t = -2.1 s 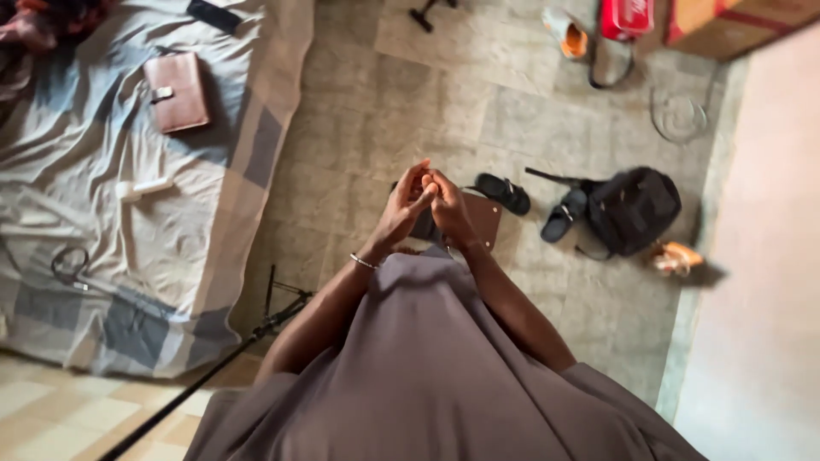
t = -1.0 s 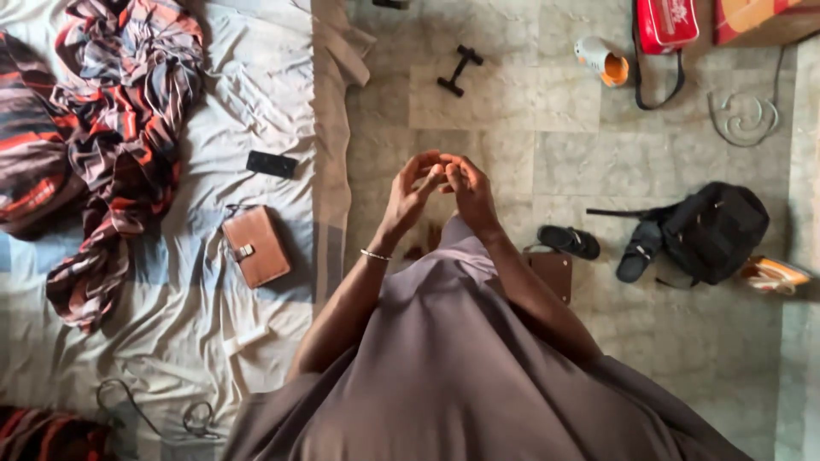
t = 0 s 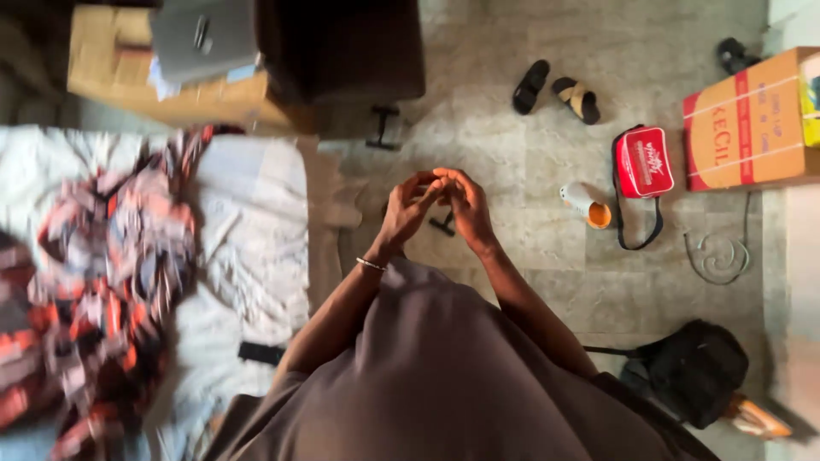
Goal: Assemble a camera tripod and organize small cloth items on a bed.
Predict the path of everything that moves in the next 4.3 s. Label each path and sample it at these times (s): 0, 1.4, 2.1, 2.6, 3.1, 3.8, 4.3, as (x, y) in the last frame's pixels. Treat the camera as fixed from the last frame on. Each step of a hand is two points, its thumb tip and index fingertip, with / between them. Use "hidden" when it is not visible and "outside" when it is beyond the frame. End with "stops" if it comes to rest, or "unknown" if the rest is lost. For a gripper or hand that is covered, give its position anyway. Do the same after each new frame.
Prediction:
left hand: (439, 187)/(439, 179) outside outside outside outside outside outside
right hand: (446, 181)/(436, 173) outside outside outside outside outside outside

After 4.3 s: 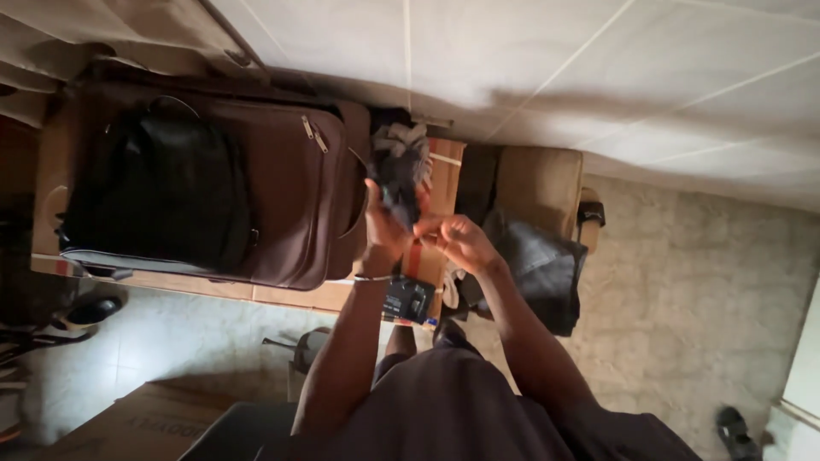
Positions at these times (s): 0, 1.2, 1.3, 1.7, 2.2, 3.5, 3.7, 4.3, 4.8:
black underwear with pale lining: (398, 182) (356, 274) (357, 275) (354, 243) hidden hidden hidden hidden hidden
grey underwear with red-striped waistband: (407, 138) (396, 145) (392, 153) (379, 221) (347, 214) (346, 245) (339, 252) (377, 255) (404, 274)
small black cloth item: (389, 117) (389, 117) (389, 117) (389, 117) (389, 117) (393, 127) (390, 154) (429, 248) (415, 234)
left hand: (368, 183)/(408, 181) (336, 270)/(352, 265) (337, 264)/(353, 259) (361, 269)/(363, 246) (344, 253)/(351, 240) (333, 273)/(344, 258) (317, 273)/(337, 259) (333, 267)/(362, 253) (358, 269)/(392, 255)
right hand: (447, 223)/(422, 218) (396, 193)/(398, 172) (395, 194)/(396, 174) (361, 291)/(365, 284) (352, 271)/(347, 258) (390, 175)/(397, 154) (396, 192)/(399, 175) (434, 247)/(441, 240) (440, 271)/(433, 255)

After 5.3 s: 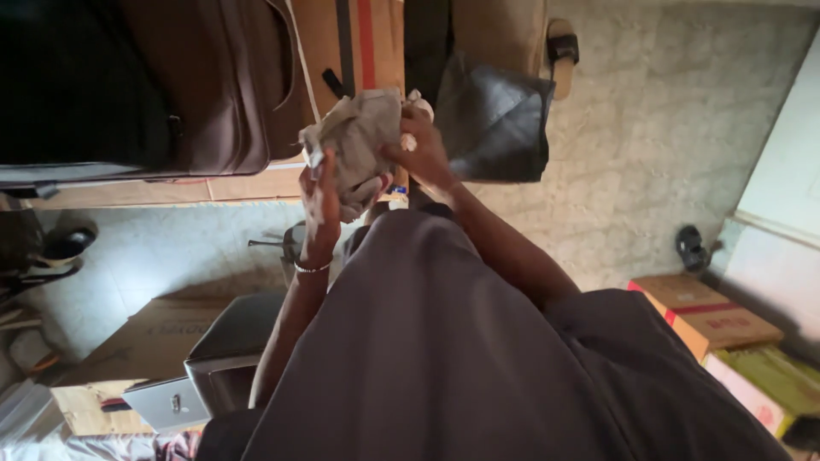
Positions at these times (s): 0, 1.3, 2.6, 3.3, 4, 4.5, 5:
grey underwear with red-striped waistband: (355, 147) (325, 441) outside outside outside stops
left hand: (331, 161)/(331, 158) outside outside outside outside outside outside
right hand: (383, 150)/(388, 136) (296, 455)/(298, 452) outside outside outside outside outside

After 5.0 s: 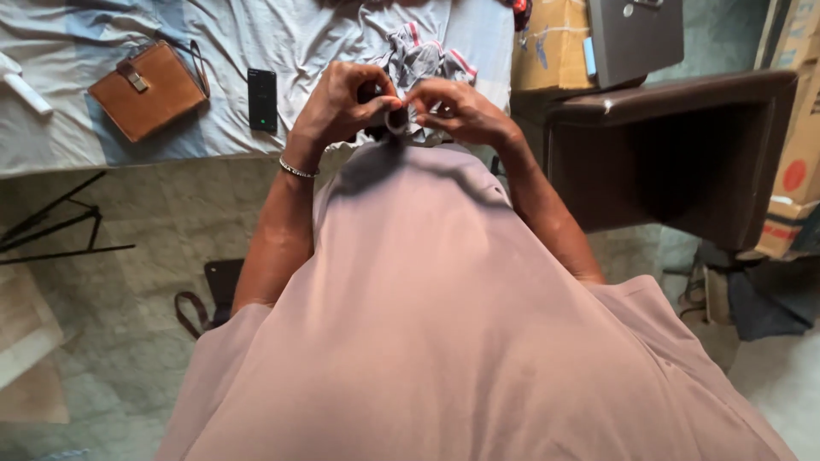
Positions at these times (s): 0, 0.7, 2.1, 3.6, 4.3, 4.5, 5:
black underwear with pale lining: (391, 118) (409, 93) (449, 68) (437, 73) (467, 66) (461, 68) (456, 80)
left hand: (398, 105)/(389, 99) (368, 81)/(341, 62) (363, 61)/(351, 62) (456, 24)/(443, 3) (440, 18)/(433, 36) (460, 38)/(455, 46) (446, 43)/(448, 47)
right hand: (414, 126)/(405, 111) (449, 111)/(458, 105) (541, 66)/(555, 52) (528, 6)/(519, 29) (494, 24)/(492, 31) (469, 43)/(471, 37) (458, 60)/(462, 40)

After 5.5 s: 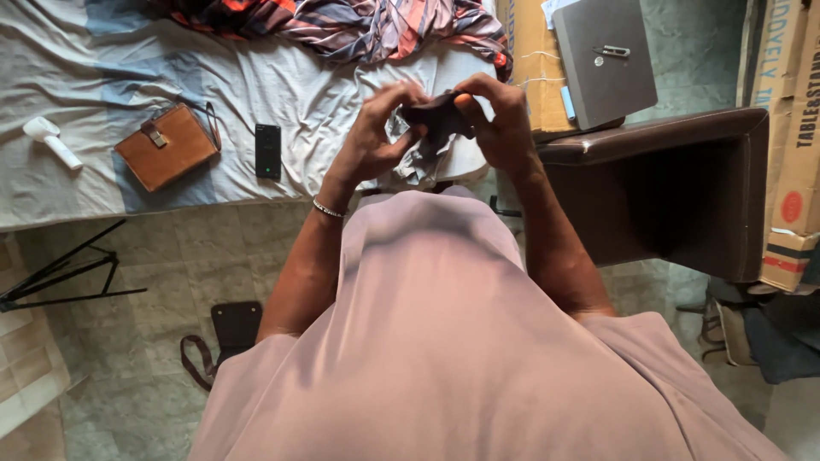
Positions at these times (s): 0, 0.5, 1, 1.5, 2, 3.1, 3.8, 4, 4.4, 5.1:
black underwear with pale lining: (437, 125) (438, 121) (403, 126) (420, 129) (412, 139) (395, 155) (350, 123) stops
grey underwear with red-striped waistband: (418, 164) (418, 164) (418, 164) (418, 164) (418, 164) (418, 164) (409, 24) (418, 25) outside (546, 83)
left hand: (421, 134)/(420, 106) (398, 121)/(391, 112) (367, 96)/(368, 92) (383, 101)/(386, 126) (391, 135)/(376, 89) (378, 157)/(365, 143) (372, 175)/(365, 175) (394, 170)/(386, 168) (386, 120)/(401, 135) (426, 115)/(434, 95)
right hand: (454, 99)/(458, 96) (488, 71)/(484, 75) (430, 109)/(419, 101) (450, 85)/(438, 76) (442, 123)/(446, 87) (421, 153)/(423, 146) (435, 136)/(445, 113) (433, 139)/(435, 137) (429, 139)/(428, 126) (451, 114)/(441, 98)

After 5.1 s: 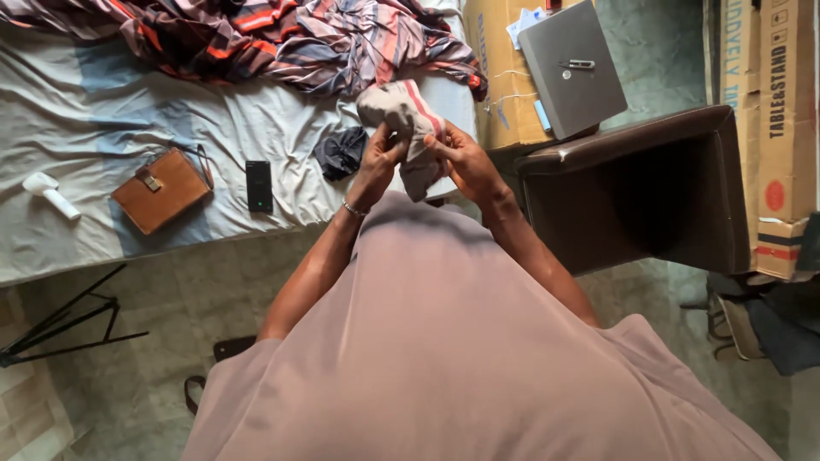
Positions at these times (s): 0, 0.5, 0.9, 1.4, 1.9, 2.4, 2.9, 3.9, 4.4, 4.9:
grey underwear with red-striped waistband: (407, 125) (405, 163) (414, 163) (411, 135) (401, 126) (416, 141) (419, 139) (414, 139) (410, 154) (413, 167)
left hand: (406, 141)/(412, 121) (369, 124)/(364, 111) (370, 121)/(374, 123) (322, 99)/(334, 112) (412, 126)/(408, 129) (421, 146)/(379, 113) (390, 117)/(384, 119) (392, 126)/(399, 126) (416, 161)/(419, 134) (392, 128)/(382, 124)
right hand: (429, 138)/(418, 123) (418, 167)/(401, 156) (458, 152)/(455, 133) (484, 121)/(491, 124) (417, 136)/(416, 109) (444, 124)/(436, 102) (466, 115)/(468, 81) (461, 100)/(487, 82) (421, 175)/(411, 129) (431, 161)/(425, 144)

